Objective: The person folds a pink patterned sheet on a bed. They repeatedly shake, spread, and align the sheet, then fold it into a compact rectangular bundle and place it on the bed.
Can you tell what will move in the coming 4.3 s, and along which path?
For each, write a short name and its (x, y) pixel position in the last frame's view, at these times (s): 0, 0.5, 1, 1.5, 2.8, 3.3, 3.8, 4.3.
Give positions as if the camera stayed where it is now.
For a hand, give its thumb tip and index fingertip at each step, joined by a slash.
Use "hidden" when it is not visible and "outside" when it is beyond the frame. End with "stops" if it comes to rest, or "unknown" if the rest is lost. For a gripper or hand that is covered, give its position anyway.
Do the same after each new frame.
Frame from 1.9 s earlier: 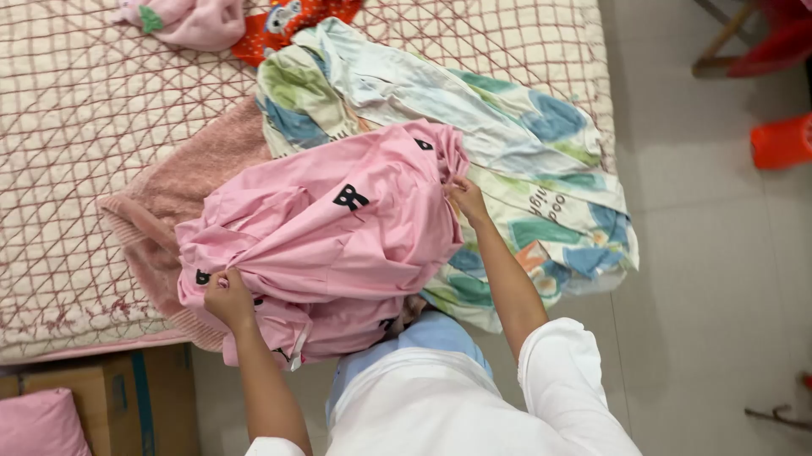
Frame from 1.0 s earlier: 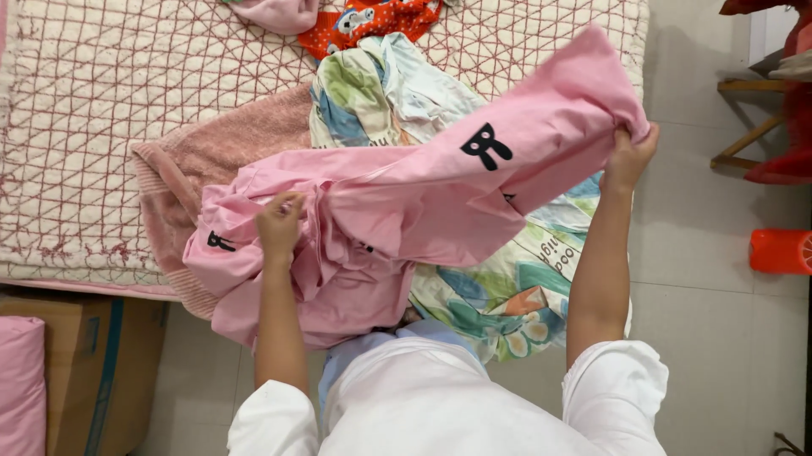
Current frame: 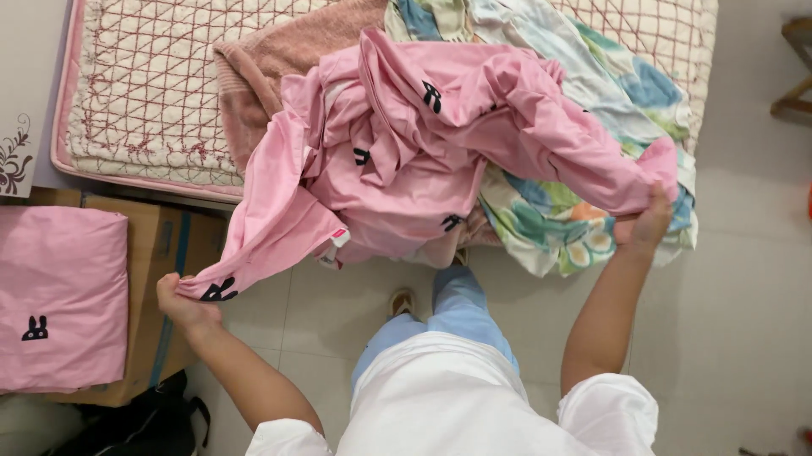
pink sheet with black rabbit print: (406, 139) (451, 196) (483, 234) (498, 245) (478, 204) (452, 157) (488, 157) (520, 153)
left hand: (175, 270)/(178, 270) (354, 307)/(348, 292) (571, 381)/(565, 382) (553, 382)/(574, 358) (499, 283)/(504, 264) (479, 278)/(486, 269) (478, 162)/(493, 157) (620, 188)/(652, 168)
right hand: (659, 182)/(652, 168) (663, 286)/(671, 272) (568, 361)/(560, 346) (573, 376)/(575, 355) (605, 303)/(589, 292) (596, 288)/(585, 275) (614, 317)/(605, 307) (618, 313)/(611, 309)

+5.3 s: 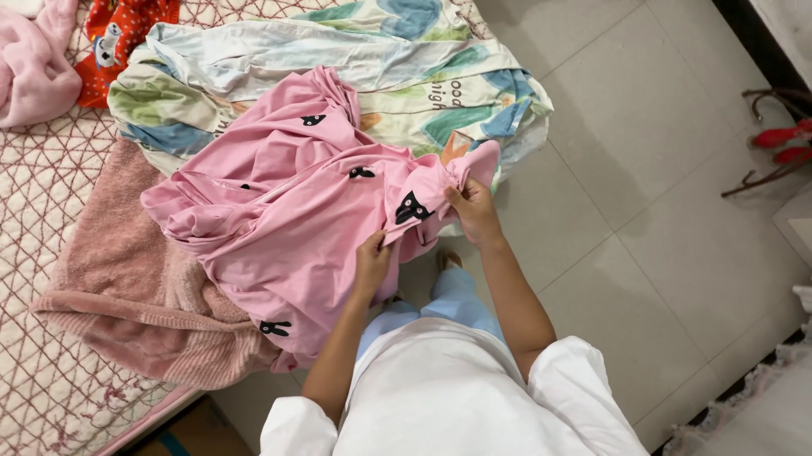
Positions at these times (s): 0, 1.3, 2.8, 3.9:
pink sheet with black rabbit print: (302, 209) (319, 187) (315, 200) (322, 204)
left hand: (391, 241)/(393, 233) (420, 158)/(422, 156) (412, 171)/(413, 169) (427, 174)/(413, 171)
right hand: (452, 187)/(443, 184) (439, 155)/(435, 148) (451, 156)/(446, 151) (429, 155)/(417, 156)

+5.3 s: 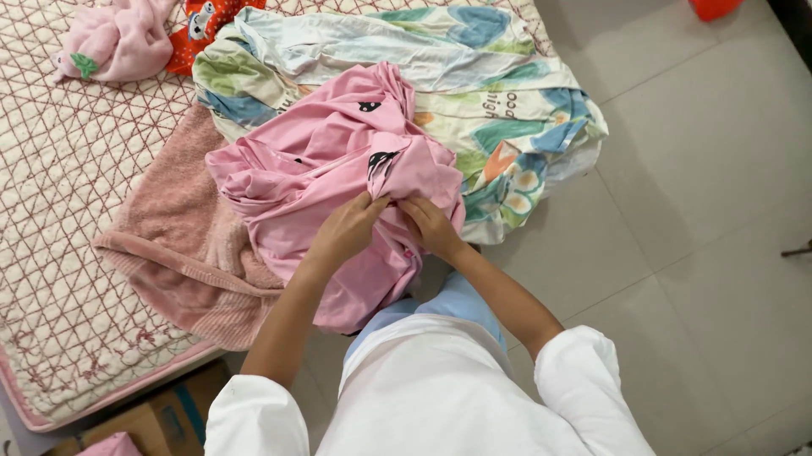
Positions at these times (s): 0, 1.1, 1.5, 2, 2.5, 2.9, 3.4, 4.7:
pink sheet with black rabbit print: (340, 190) (309, 189) (310, 192) (328, 206) (327, 212) (322, 218) (313, 218) (310, 214)
left hand: (369, 217)/(386, 198) (150, 218)/(147, 203) (147, 249)/(141, 237) (202, 218)/(200, 206) (213, 226)/(210, 216) (200, 216)/(198, 204) (191, 205)/(195, 192) (197, 174)/(201, 164)
right hand: (406, 217)/(402, 203) (413, 241)/(399, 227) (481, 86)/(474, 97) (425, 266)/(424, 262) (376, 279)/(377, 276) (378, 289)/(369, 279) (430, 220)/(438, 213) (359, 268)/(351, 257)

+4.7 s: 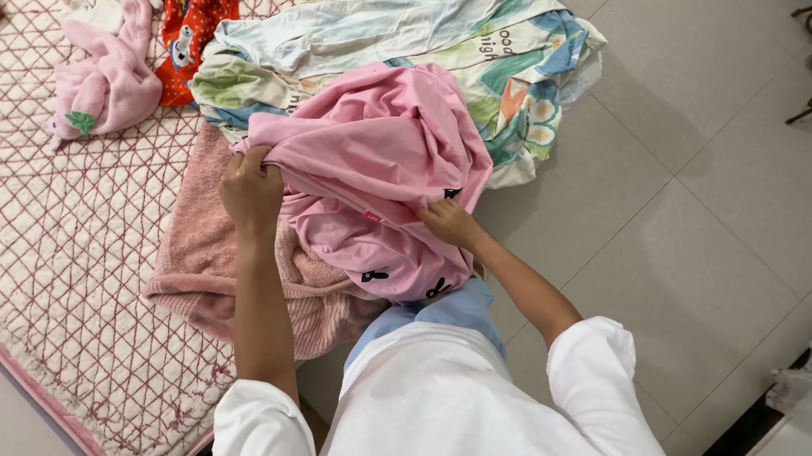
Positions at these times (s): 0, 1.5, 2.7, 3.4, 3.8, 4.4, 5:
left hand: (265, 160)/(267, 149) (279, 166)/(280, 153) (252, 171)/(252, 160) (240, 174)/(241, 163) (240, 172)/(241, 161) (238, 178)/(240, 168) (212, 182)/(212, 172)
right hand: (428, 224)/(417, 215) (420, 205)/(420, 202) (426, 232)/(429, 222) (428, 241)/(430, 229) (434, 234)/(436, 225) (418, 229)/(419, 220) (474, 224)/(474, 219)

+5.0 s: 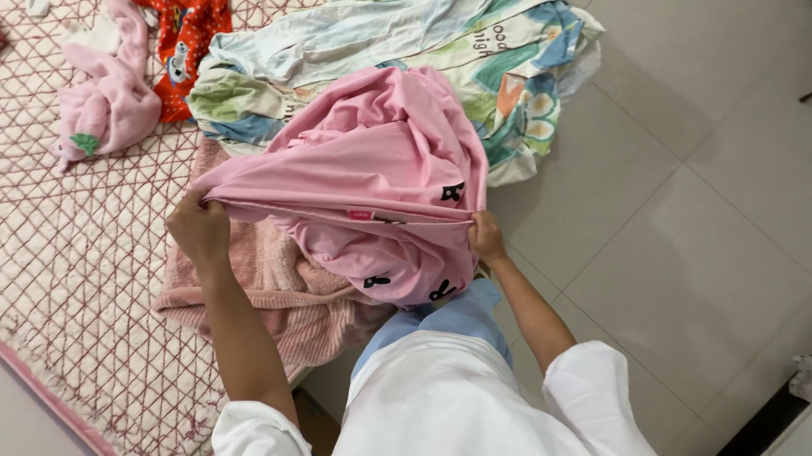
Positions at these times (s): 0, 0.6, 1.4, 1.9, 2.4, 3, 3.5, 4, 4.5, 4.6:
pink sheet with black rabbit print: (374, 184) (364, 184) (366, 182) (364, 182) (358, 180) (365, 183) (370, 179) (367, 181) (366, 193) (373, 191)
left hand: (206, 199)/(207, 188) (205, 199)/(205, 189) (211, 195)/(213, 186) (224, 194)/(225, 184) (225, 194)/(227, 185) (223, 198)/(226, 188) (210, 194)/(213, 183) (204, 196)/(205, 186) (235, 187)/(227, 170) (340, 207)/(319, 181)
right hand: (473, 225)/(473, 219) (447, 240)/(439, 234) (444, 239)/(441, 235) (357, 236)/(362, 224) (357, 242)/(356, 238) (371, 230)/(377, 226) (420, 245)/(422, 240) (430, 244)/(426, 230) (468, 195)/(458, 181) (427, 213)/(418, 201)

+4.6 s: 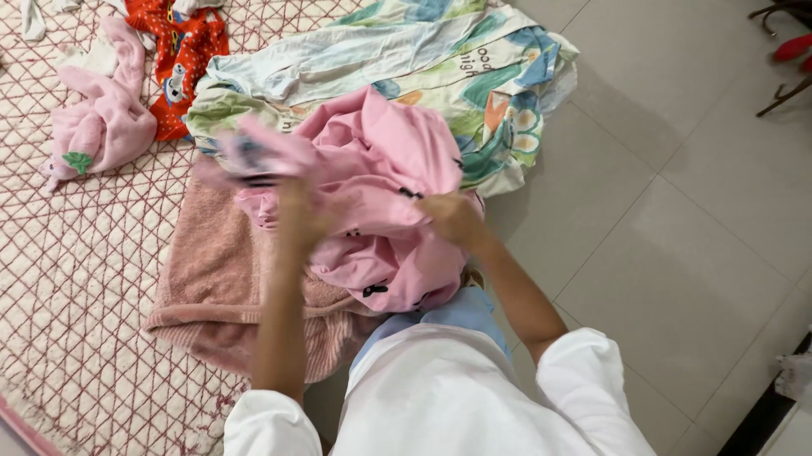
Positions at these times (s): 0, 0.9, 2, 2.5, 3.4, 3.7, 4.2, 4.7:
pink sheet with black rabbit print: (374, 196) (351, 211) (328, 205) (324, 212) (335, 215) (332, 219) (330, 218) (337, 220)
left hand: (343, 211)/(323, 187) (260, 270)/(262, 261) (237, 289)/(236, 282) (228, 304)/(224, 292) (221, 305)/(219, 296) (225, 307)/(223, 301) (233, 311)/(231, 302) (219, 308)/(217, 295)
right hand: (426, 216)/(418, 204) (405, 229)/(404, 209) (412, 268)/(402, 260) (413, 254)/(403, 250) (469, 155)/(469, 146) (460, 230)/(457, 222) (392, 165)/(385, 150) (429, 207)/(420, 200)

